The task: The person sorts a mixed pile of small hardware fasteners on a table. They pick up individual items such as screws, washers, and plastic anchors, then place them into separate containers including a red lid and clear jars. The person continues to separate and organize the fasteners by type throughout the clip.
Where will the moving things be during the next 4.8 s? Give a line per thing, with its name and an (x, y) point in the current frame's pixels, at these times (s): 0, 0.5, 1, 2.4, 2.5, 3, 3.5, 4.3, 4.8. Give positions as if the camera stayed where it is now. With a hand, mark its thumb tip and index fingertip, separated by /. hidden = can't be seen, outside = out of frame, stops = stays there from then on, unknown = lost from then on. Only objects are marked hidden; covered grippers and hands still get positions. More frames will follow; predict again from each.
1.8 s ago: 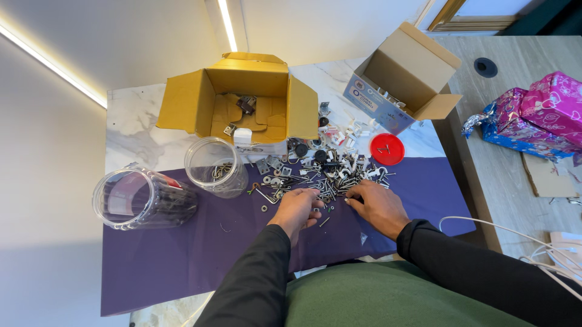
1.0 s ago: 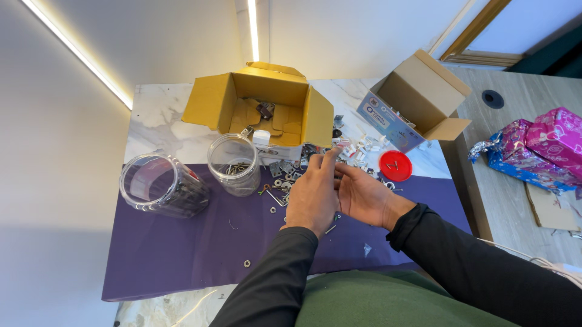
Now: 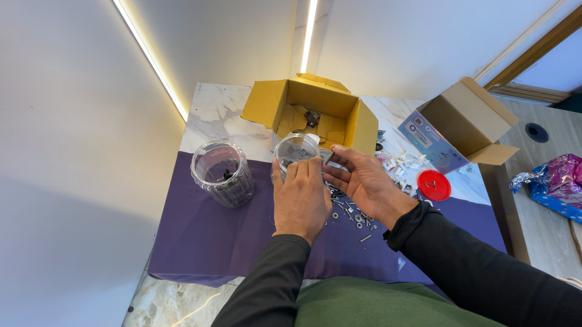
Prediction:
left hand: (324, 189)/(317, 161) (318, 185)/(316, 171) (318, 185)/(317, 165) (360, 230)/(353, 213) (361, 227)/(353, 215) (362, 227)/(356, 220) (354, 226)/(349, 208) (350, 221)/(347, 215) (351, 222)/(348, 213)
right hand: (339, 148)/(333, 151) (336, 145)/(333, 146) (326, 153)/(326, 151) (392, 206)/(387, 202) (389, 206)/(384, 201) (379, 208)/(375, 201) (372, 220)/(364, 204) (376, 221)/(368, 206) (377, 221)/(370, 208)

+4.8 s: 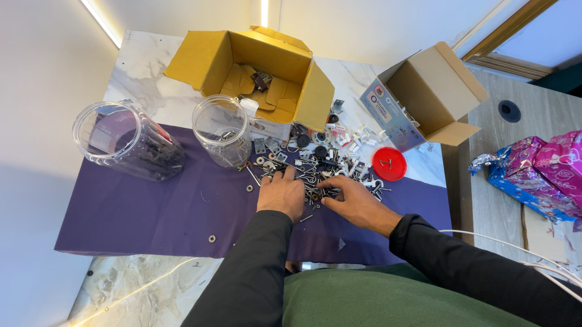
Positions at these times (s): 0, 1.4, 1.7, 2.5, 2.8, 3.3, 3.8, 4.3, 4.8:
left hand: (298, 203)/(296, 193) (326, 178)/(327, 173) (295, 176)/(297, 170) (293, 179)/(291, 175) (296, 184)/(294, 171) (290, 177)/(292, 175) (297, 187)/(293, 181) (329, 179)/(324, 184) (330, 170)/(330, 177)
right hand: (324, 203)/(319, 188) (335, 176)/(328, 179) (343, 174)/(336, 176) (337, 176)/(330, 174) (342, 179)/(335, 173) (346, 185)/(338, 180) (344, 184)/(336, 179) (341, 181)/(335, 176) (339, 173)/(331, 167)

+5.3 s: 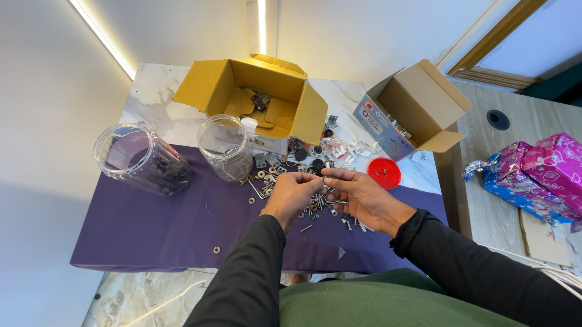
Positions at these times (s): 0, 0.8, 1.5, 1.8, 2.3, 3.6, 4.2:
thin metal hook: (323, 180) (297, 177) (289, 166) (273, 145) (246, 142) hidden hidden
left hand: (321, 181)/(323, 185) (292, 180)/(295, 177) (287, 168)/(290, 162) (264, 143)/(266, 142) (240, 146)/(241, 141) (230, 147)/(235, 144) (285, 130)/(272, 137)
right hand: (330, 180)/(322, 174) (305, 175)/(299, 171) (298, 164)/(295, 159) (281, 142)/(276, 139) (266, 143)/(257, 139) (290, 144)/(280, 150) (310, 154)/(301, 160)

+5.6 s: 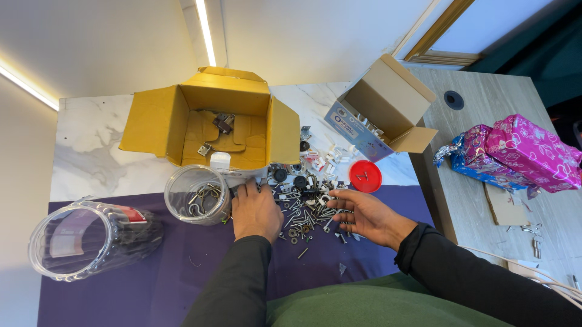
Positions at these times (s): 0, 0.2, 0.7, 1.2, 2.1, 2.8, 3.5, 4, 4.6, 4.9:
perforated silver bracket: hidden hidden hidden hidden (308, 192) (286, 158) (259, 155) stops
left hand: (274, 209)/(265, 192) (276, 209)/(263, 194) (280, 224)/(270, 208) (277, 224)/(267, 209) (301, 193)/(306, 190) (280, 194)/(263, 163) (282, 198)/(267, 166) (268, 235)/(264, 222) (269, 227)/(259, 201) (269, 220)/(255, 199)
right hand: (338, 192)/(329, 195) (341, 191)/(333, 195) (339, 191)/(330, 195) (342, 197)/(333, 201) (315, 191)/(306, 190) (296, 162)/(289, 161) (295, 172)/(286, 168) (308, 208)/(305, 201) (323, 218)/(318, 212) (334, 216)/(327, 212)

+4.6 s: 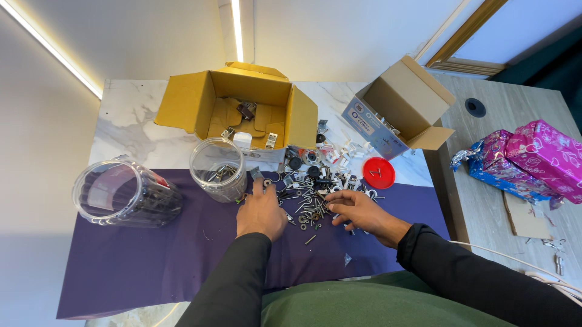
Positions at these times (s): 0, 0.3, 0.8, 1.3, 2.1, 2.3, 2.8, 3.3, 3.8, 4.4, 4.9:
square metal angle bracket: (256, 174) (256, 174) (291, 183) (331, 194) (326, 172) (313, 161) (280, 135) hidden hidden hidden hidden
left hand: (277, 211)/(270, 187) (278, 205)/(266, 185) (280, 201)/(265, 181) (323, 198)/(325, 191) (318, 164)/(325, 159) (325, 170)/(320, 153) (289, 134)/(294, 123) (286, 132)/(275, 122) (319, 160)/(322, 156) (309, 211)/(298, 195) (300, 217)/(290, 204)
right hand: (331, 206)/(326, 202) (342, 205)/(335, 202) (340, 198)/(334, 197) (336, 194)/(328, 193) (337, 176)/(330, 170) (329, 169)/(321, 161) (310, 154)/(299, 153) (312, 154)/(297, 159) (331, 159)/(317, 167) (331, 186)/(325, 184) (337, 202)/(332, 192)

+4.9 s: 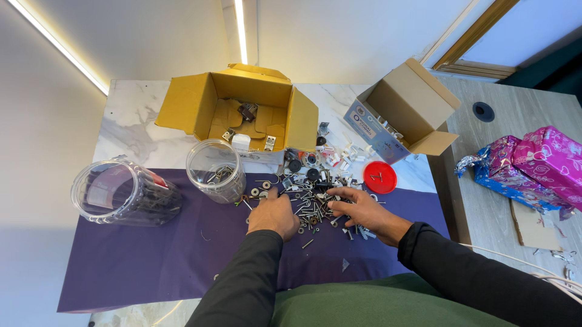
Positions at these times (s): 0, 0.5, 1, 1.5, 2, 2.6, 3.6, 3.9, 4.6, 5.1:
small metal fastener: hidden hidden hidden hidden hidden (313, 189) (341, 188) (343, 190) (332, 200) (305, 181)
left hand: (293, 219)/(284, 206) (297, 225)/(296, 214) (292, 219)/(293, 212) (286, 212)/(291, 208) (290, 222)/(292, 204) (315, 195)/(308, 191) (336, 184)/(336, 177) (336, 181)/(337, 185) (307, 198)/(303, 190) (296, 202)/(294, 199)
right hand: (330, 204)/(327, 194) (331, 216)/(325, 204) (333, 219)/(328, 208) (334, 218)/(328, 207) (333, 216)/(327, 207) (333, 208)/(328, 201) (355, 190)/(351, 186) (354, 193)/(353, 188) (342, 203)/(335, 195) (313, 169)/(313, 169)

